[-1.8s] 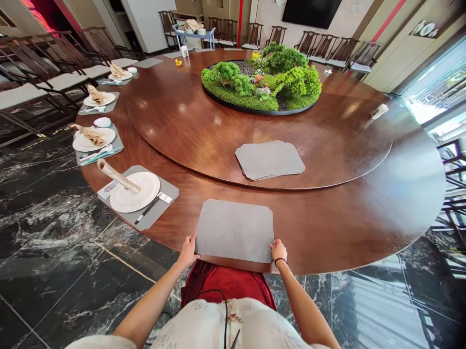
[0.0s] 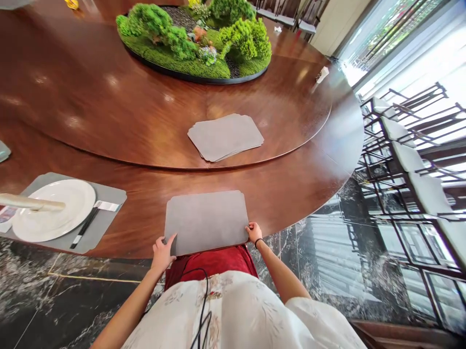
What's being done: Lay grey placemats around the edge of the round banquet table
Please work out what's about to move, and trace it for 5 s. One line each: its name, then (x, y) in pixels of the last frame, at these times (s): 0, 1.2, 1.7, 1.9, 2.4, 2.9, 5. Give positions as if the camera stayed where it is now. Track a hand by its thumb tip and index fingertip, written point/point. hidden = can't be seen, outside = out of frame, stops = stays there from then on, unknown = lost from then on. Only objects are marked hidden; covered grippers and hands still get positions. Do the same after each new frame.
grey placemat: hidden (229, 134) (255, 157) (286, 192) (298, 196) (302, 195) (311, 189)
left hand: (172, 255)/(174, 235) (193, 238)/(183, 245) (238, 212)/(241, 213) (251, 209)/(245, 210) (269, 216)/(257, 212) (286, 226)/(274, 225) (264, 145)/(257, 143)
right hand: (247, 227)/(249, 224) (209, 163)/(209, 154) (277, 166)/(271, 168) (312, 180)/(306, 180) (318, 201)/(315, 196) (320, 192)/(317, 190) unknown

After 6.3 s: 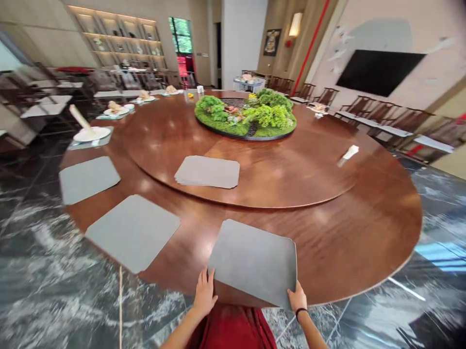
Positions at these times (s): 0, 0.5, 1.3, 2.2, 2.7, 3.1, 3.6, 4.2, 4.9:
grey placemat: (253, 262) (252, 263) (243, 266) (235, 263) stops
grey placemat: hidden hidden hidden (225, 174) (234, 177) (257, 179) (332, 220) (349, 242) (343, 251)
large wooden turntable: (244, 139) (244, 139) (244, 139) (244, 139) (256, 140) (260, 142) (275, 140) stops
left hand: (215, 296)/(213, 269) (217, 301)/(211, 275) (206, 302)/(205, 279) (216, 230)/(210, 225) (257, 188)/(251, 187) (281, 190)/(276, 193) (370, 238)/(368, 245) (324, 257)/(310, 246) (343, 298)/(329, 277)
right hand: (289, 287)/(288, 275) (297, 281)/(298, 266) (296, 301)/(290, 281) (301, 213)/(297, 215) (308, 207)/(302, 211) (322, 203)/(314, 206) (365, 213)/(357, 220) (389, 262)/(379, 250) (385, 255)/(380, 252)

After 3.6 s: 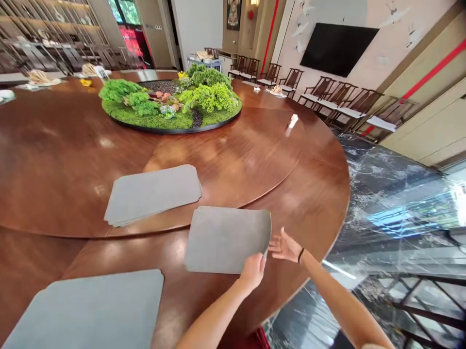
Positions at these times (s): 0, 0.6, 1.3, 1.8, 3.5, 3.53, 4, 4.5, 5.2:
grey placemat: (228, 239) (257, 259) (252, 269) (251, 274) (250, 269) stops
grey placemat: hidden hidden hidden (210, 185) (208, 186) (208, 186) (292, 203) (311, 211) (317, 209)
left hand: (265, 261)/(266, 267) (215, 290)/(201, 276) (228, 345)/(220, 315) (233, 339)/(227, 325) unknown
right hand: (276, 221)/(271, 229) (296, 280)/(293, 262) (300, 266)/(297, 262) (304, 267)/(304, 268) (236, 180)/(236, 179) (237, 182)/(237, 181) (322, 203)/(317, 200) unknown

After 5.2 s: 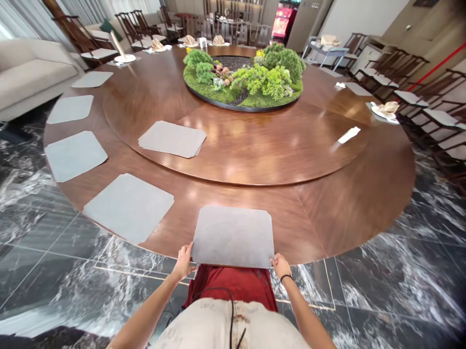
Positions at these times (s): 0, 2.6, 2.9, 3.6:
grey placemat: (233, 237) hidden (222, 237) (222, 237)
grey placemat: (173, 138) (231, 162) (287, 194) (319, 225)
large wooden turntable: (240, 109) (254, 114) (247, 114) (247, 114)
left hand: (194, 265)/(193, 243) (250, 165)/(250, 164) (318, 201)/(320, 199) (318, 254)/(304, 243)
right hand: (273, 259)/(274, 261) (307, 172)/(302, 178) (329, 174)/(321, 178) (363, 228)/(356, 220)

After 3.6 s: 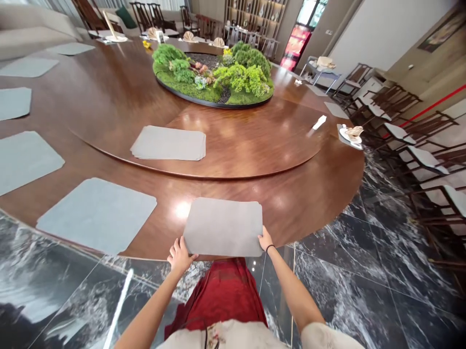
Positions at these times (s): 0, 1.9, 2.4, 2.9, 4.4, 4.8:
grey placemat: (170, 142) (205, 149) (203, 150) (263, 181) (312, 209) (313, 210)
right hand: (260, 237)/(258, 227) (226, 162)/(230, 157) (225, 159)/(226, 157) (280, 193)/(279, 190) (330, 208)/(331, 208) (331, 208)/(331, 207)

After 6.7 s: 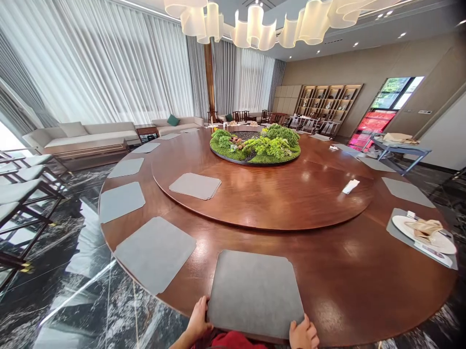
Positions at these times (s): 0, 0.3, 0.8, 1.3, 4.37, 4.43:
grey placemat: (255, 293) (256, 294) (255, 293) (255, 294) (260, 275) (260, 275)
grey placemat: (195, 185) (195, 185) (195, 185) (195, 185) (224, 202) (235, 211)
left hand: (208, 329)/(211, 303) (208, 330)/(211, 303) (209, 329)/(211, 302) (208, 329)/(211, 301) (237, 220)/(237, 222) (250, 237)/(250, 240)
right hand: (296, 322)/(301, 311) (297, 321)/(303, 311) (298, 322)/(304, 312) (298, 322)/(307, 316) (278, 288)/(284, 288) (279, 273)/(278, 275)

